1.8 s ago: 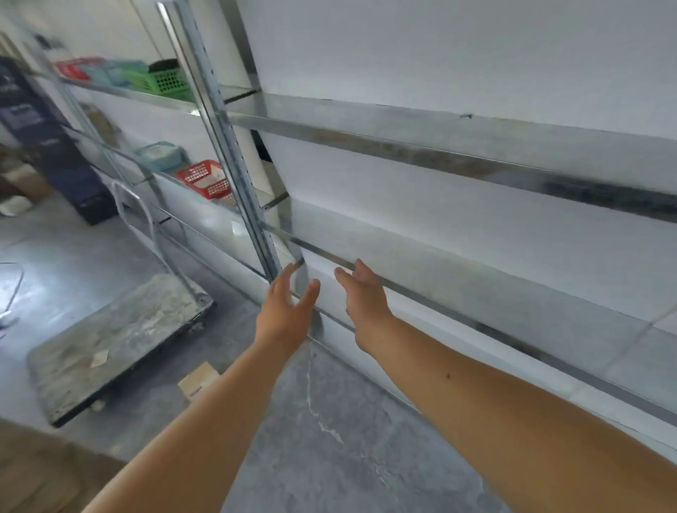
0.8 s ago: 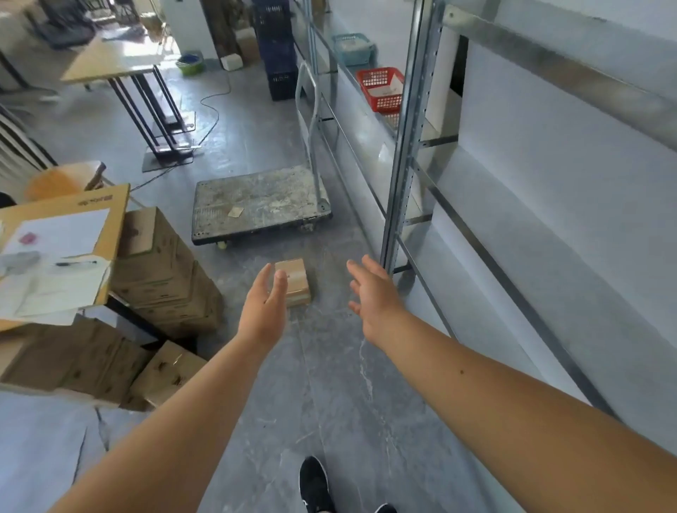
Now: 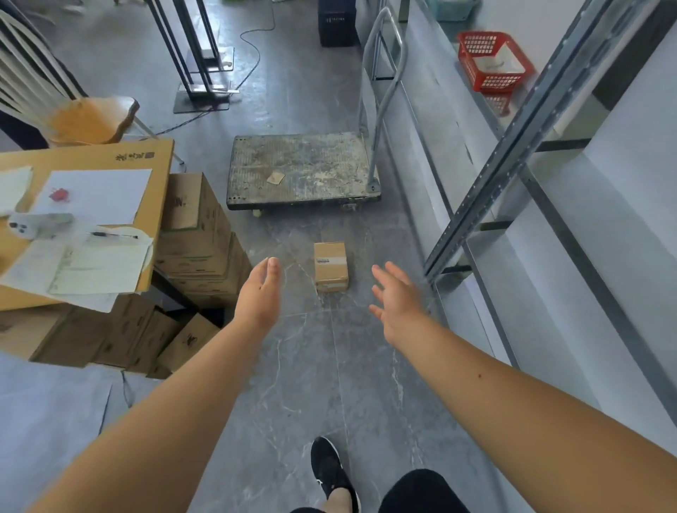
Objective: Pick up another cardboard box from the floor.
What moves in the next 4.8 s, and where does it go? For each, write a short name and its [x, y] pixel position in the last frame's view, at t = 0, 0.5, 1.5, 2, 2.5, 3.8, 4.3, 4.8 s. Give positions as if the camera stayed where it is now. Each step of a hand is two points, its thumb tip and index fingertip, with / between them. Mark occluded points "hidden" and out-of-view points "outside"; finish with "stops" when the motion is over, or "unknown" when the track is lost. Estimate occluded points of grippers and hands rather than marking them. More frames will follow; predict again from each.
small taped cardboard box: [331, 265] [331, 265] [331, 265] [331, 265] [331, 265] [331, 263] [332, 260] [333, 218]
left hand: [272, 259]/[270, 260] [283, 231]/[278, 240] [307, 203]/[301, 215] [314, 224]/[310, 237] [321, 249]/[318, 261] [317, 256]/[316, 265] [312, 248]/[316, 262] [311, 205]/[318, 221]
right hand: [371, 270]/[384, 264] [360, 244]/[369, 244] [353, 204]/[359, 209] [351, 222]/[359, 226] [347, 245]/[353, 248] [337, 260]/[340, 259] [338, 254]/[342, 256] [342, 211]/[345, 213]

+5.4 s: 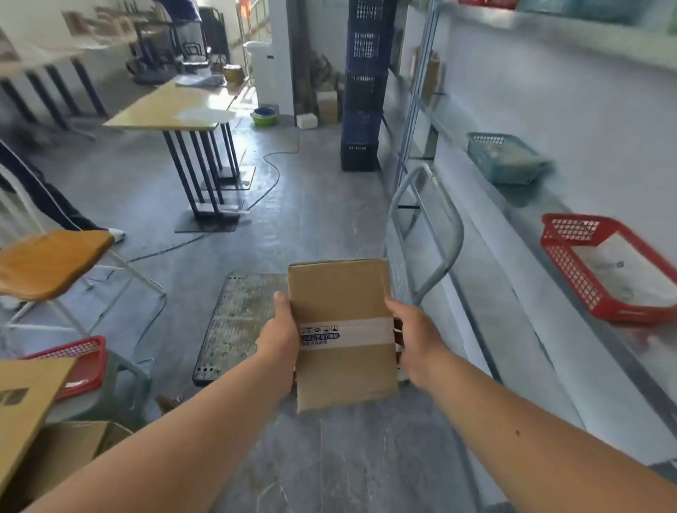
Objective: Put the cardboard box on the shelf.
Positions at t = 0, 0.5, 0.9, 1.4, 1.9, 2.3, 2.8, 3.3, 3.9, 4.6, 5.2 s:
small taped cardboard box: [343, 334] [373, 85] outside hidden hidden hidden hidden hidden hidden hidden hidden
left hand: [278, 290]/[294, 321] outside/[307, 48] unknown
right hand: [384, 296]/[371, 307] outside/[443, 57] unknown

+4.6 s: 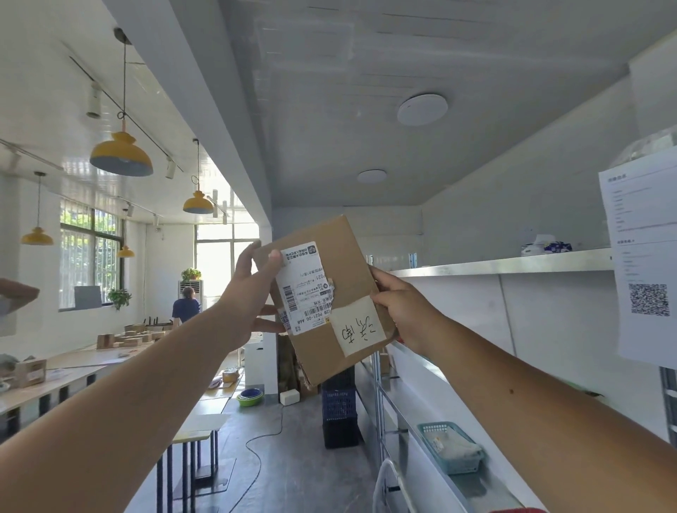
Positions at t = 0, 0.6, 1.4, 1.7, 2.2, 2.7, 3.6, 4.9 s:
small taped cardboard box: [325, 299] [307, 282] [298, 252] [314, 275] [315, 299] [291, 262] [312, 262] [419, 325]
left hand: [277, 254]/[266, 246] [254, 261]/[243, 266] [249, 278]/[260, 286] [214, 273]/[232, 290] [258, 290]/[264, 287] [236, 287]/[247, 294] [257, 295]/[271, 294] [350, 314]/[396, 322]
right hand: [370, 295]/[353, 266] [357, 263]/[370, 259] [344, 276]/[365, 252] [370, 280]/[369, 254] [371, 286]/[365, 276] [335, 267]/[336, 266] [361, 268]/[337, 276] [487, 309]/[444, 318]

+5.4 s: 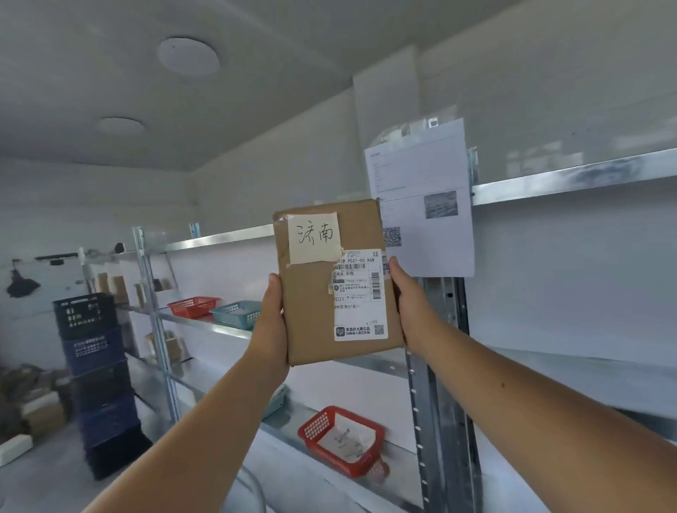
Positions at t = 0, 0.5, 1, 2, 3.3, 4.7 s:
small taped cardboard box: [338, 281] [513, 278] outside hidden hidden hidden
left hand: [272, 275]/[317, 281] [436, 265]/[475, 273] outside unknown
right hand: [390, 256]/[360, 271] [595, 260]/[546, 270] outside unknown

